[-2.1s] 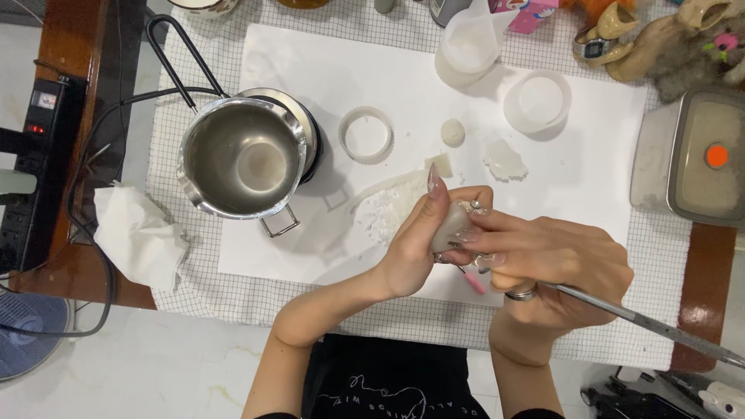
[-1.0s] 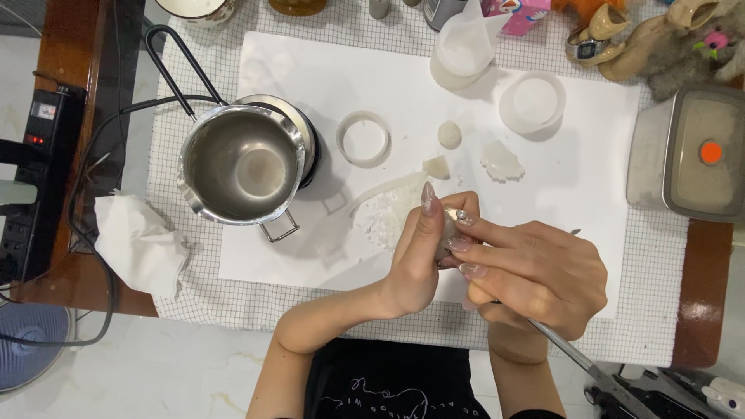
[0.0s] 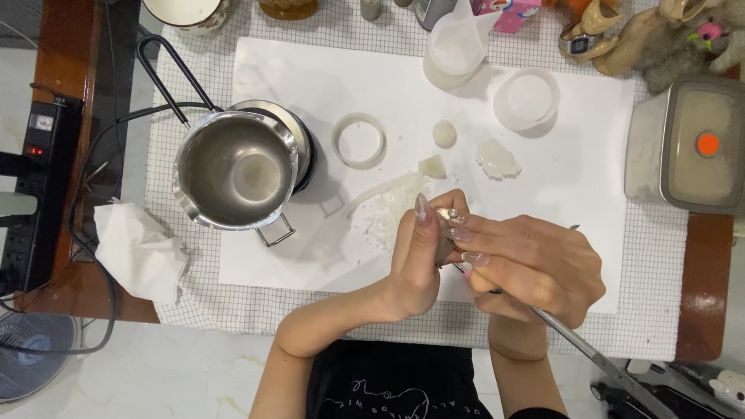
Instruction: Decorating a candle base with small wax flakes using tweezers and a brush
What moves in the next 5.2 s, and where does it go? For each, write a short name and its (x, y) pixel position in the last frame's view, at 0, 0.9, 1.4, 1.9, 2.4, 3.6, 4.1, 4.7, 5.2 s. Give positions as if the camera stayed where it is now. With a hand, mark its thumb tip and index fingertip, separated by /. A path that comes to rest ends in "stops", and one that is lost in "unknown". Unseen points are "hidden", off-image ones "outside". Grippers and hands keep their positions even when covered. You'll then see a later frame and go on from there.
translucent white wax piece: (443, 241) (443, 242) (429, 225) (421, 229) (422, 229) (437, 237) stops
long metal carving tool: (554, 324) (559, 325) (578, 304) (558, 312) (540, 322) (547, 326) (549, 325) (549, 327) (556, 316)
left hand: (425, 202)/(452, 247) (421, 213)/(454, 244) (409, 189)/(436, 236) (393, 199)/(429, 237) (396, 192)/(425, 239) (429, 188)/(438, 246) (434, 186)/(439, 246) (434, 193)/(454, 250) (433, 193)/(454, 249)
right hand: (478, 248)/(482, 262) (485, 234)/(485, 257) (467, 273)/(475, 256) (459, 279)/(468, 263) (468, 240)/(467, 264) (461, 263)/(483, 267) (464, 253)/(485, 266) (470, 280)/(480, 270) (466, 273)/(484, 264)

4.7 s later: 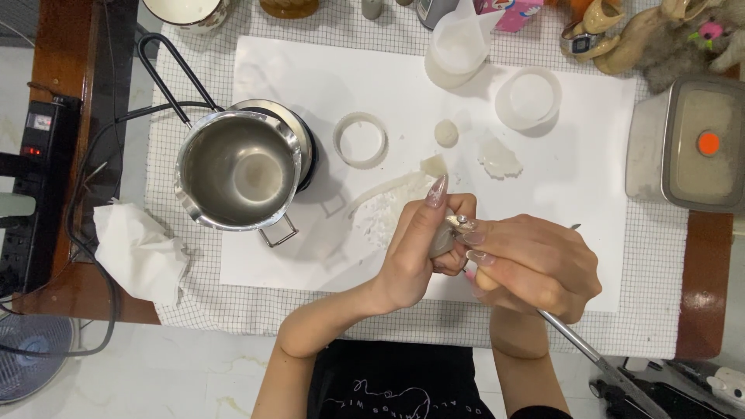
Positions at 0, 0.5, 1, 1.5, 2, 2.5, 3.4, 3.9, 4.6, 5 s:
translucent white wax piece: (442, 237) (441, 238) (426, 222) (424, 226) (420, 220) (425, 225) (441, 239) (424, 223) (421, 224) (427, 228)
long metal carving tool: (554, 322) (561, 311) (572, 296) (566, 296) (530, 323) (529, 328) (594, 256) (554, 312) (528, 329) (520, 332)
left hand: (438, 189)/(458, 247) (437, 189)/(458, 245) (418, 174)/(432, 224) (407, 181)/(438, 232) (404, 176)/(424, 231) (412, 180)/(428, 234) (440, 195)/(448, 246) (417, 177)/(424, 227) (412, 181)/(428, 233) (419, 184)/(434, 239)
right hand: (474, 275)/(484, 265) (470, 269)/(488, 260) (485, 227)/(472, 254) (461, 258)/(473, 252) (450, 261)/(459, 258) (453, 278)/(465, 262) (484, 260)/(495, 246) (457, 264)/(465, 254) (451, 258)/(458, 263) (447, 262)/(457, 263)

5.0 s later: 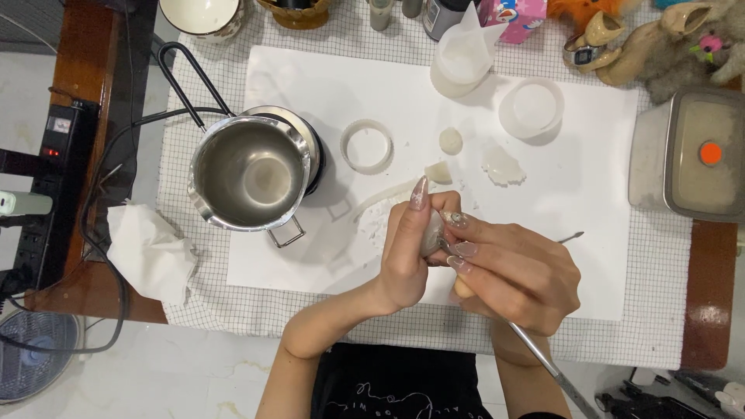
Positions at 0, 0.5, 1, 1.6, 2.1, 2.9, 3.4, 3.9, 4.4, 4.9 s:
translucent white wax piece: (432, 233) (438, 244) (429, 236) (437, 238) (449, 241) (448, 247) (432, 231) (431, 233) (442, 236) (448, 238)
long metal carving tool: (521, 335) (544, 324) (544, 329) (517, 345) (528, 338) (542, 333) (585, 295) (508, 339) (510, 342) (535, 324)
left hand: (424, 190)/(439, 244) (435, 196)/(450, 253) (425, 190)/(451, 244) (436, 190)/(442, 255) (445, 199)/(453, 249) (434, 221)/(455, 254) (430, 194)/(449, 242) (430, 191)/(449, 241) (441, 199)/(460, 246) (440, 210)/(459, 241)
right hand: (451, 266)/(461, 267) (473, 282)/(477, 269) (467, 303)/(466, 282) (444, 285)/(460, 278) (459, 279)/(471, 268) (472, 266)/(476, 271) (485, 271)/(475, 252) (449, 285)/(442, 274) (456, 267)/(453, 272) (466, 259)/(464, 258)

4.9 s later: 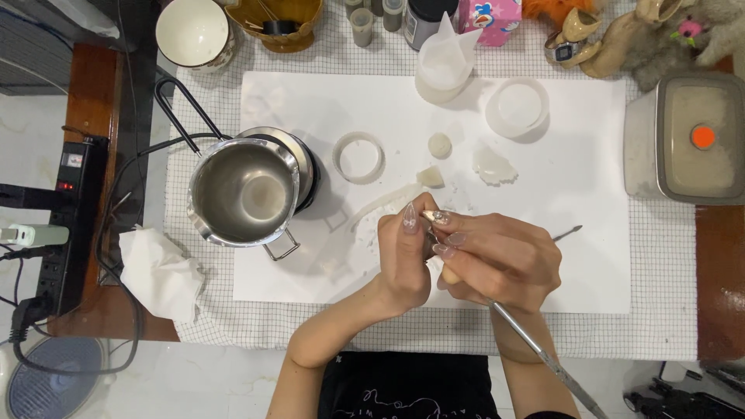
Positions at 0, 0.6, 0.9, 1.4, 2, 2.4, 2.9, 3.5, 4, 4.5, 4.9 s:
translucent white wax piece: (427, 242) (410, 234) (402, 233) (405, 237) (422, 244) (422, 246) (393, 245) (391, 252) (437, 283) (399, 240) (370, 233)
long metal carving tool: (510, 321) (562, 268) (533, 308) (521, 316) (519, 325) (569, 250) (502, 300) (504, 307) (536, 270) (552, 296) (478, 286)
left hand: (415, 216)/(441, 245) (400, 195)/(431, 240) (389, 192)/(425, 235) (394, 198)/(431, 240) (416, 206)/(441, 246) (422, 208)/(444, 259) (384, 211)/(426, 251) (377, 224)/(423, 258) (427, 251)/(459, 296) (396, 212)/(418, 244) (416, 211)/(411, 230)
right hand: (440, 261)/(440, 260) (464, 265)/(454, 252) (444, 278)/(442, 269) (438, 282)/(441, 271) (437, 274)/(444, 262) (481, 248)/(471, 231) (438, 273)/(443, 271) (435, 270)/(432, 273) (478, 235)/(479, 234) (482, 270)/(490, 252) (438, 246)/(444, 254)

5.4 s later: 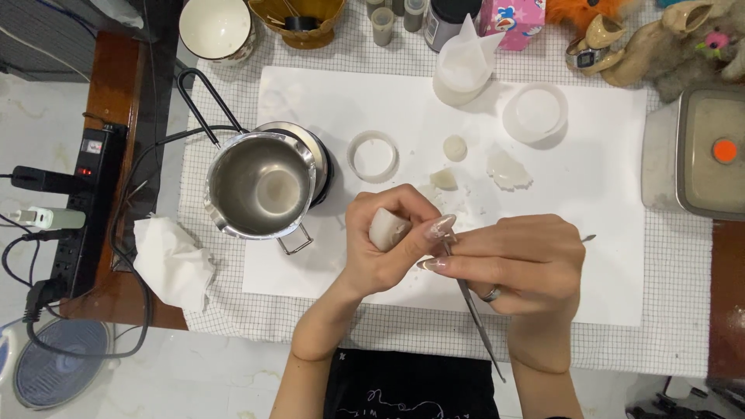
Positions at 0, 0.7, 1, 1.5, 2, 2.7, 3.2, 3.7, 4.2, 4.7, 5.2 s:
translucent white wax piece: (388, 229) (375, 192) (385, 189) (415, 204) (428, 224) (423, 235) (416, 217) (427, 232) (416, 235) (411, 238) (409, 235)
long metal carving tool: (470, 304) (461, 219) (452, 241) (483, 227) (502, 240) (514, 236) (512, 236) (517, 238) (518, 235) (511, 233) (505, 229)
left hand: (445, 220)/(438, 232) (361, 157)/(389, 185) (360, 152)/(394, 167) (465, 213)/(424, 189) (473, 261)/(441, 206) (473, 241)/(439, 224) (462, 245)/(427, 198) (467, 250)/(440, 217) (450, 234)/(428, 219) (449, 230)/(426, 225) (450, 222)/(427, 218)
right hand: (470, 243)/(440, 263) (448, 221)/(456, 205) (426, 230)/(425, 220) (503, 244)/(461, 231) (505, 239)/(466, 231) (515, 245)/(474, 223) (498, 219)/(469, 226) (522, 243)/(475, 230) (512, 254)/(471, 226) (493, 234)/(464, 223) (501, 241)/(464, 216)

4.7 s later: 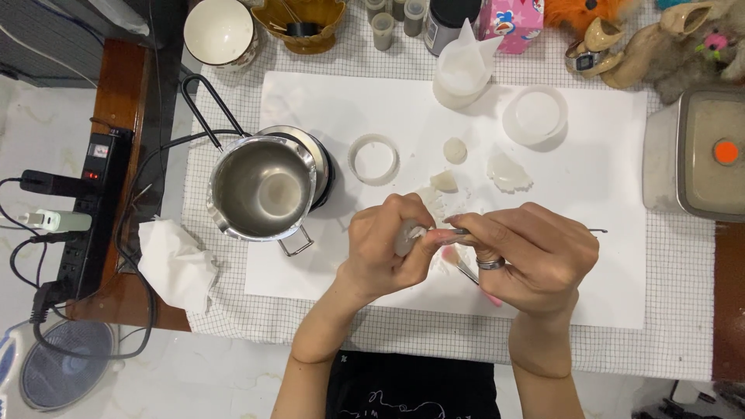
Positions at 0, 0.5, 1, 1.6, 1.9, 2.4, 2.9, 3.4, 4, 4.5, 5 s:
translucent white wax piece: (407, 236) (405, 234) (420, 218) (410, 234) (400, 229) (397, 230) (411, 206) (420, 227) (399, 235) (398, 201) (417, 219)
long metal carving tool: (506, 232) (500, 228) (513, 232) (504, 229) (492, 227) (484, 222) (505, 220) (515, 226) (500, 227) (499, 224) (509, 223)
left hand: (444, 229)/(422, 224) (446, 220)/(424, 217) (447, 236)/(431, 205) (443, 230)/(420, 220) (436, 217)/(423, 220) (438, 212)/(423, 217) (452, 225)/(428, 192) (456, 232)/(447, 217) (435, 222)/(427, 226) (449, 223)/(418, 190) (452, 222)/(439, 209)
right hand: (488, 232)/(460, 222) (497, 240)/(459, 215) (514, 240)/(465, 227) (502, 229)/(458, 223) (446, 218)/(448, 225) (445, 213)/(446, 214) (464, 215)/(463, 218) (467, 221)/(468, 230) (447, 221)/(449, 225) (459, 217)/(458, 218) (463, 215)/(463, 224)

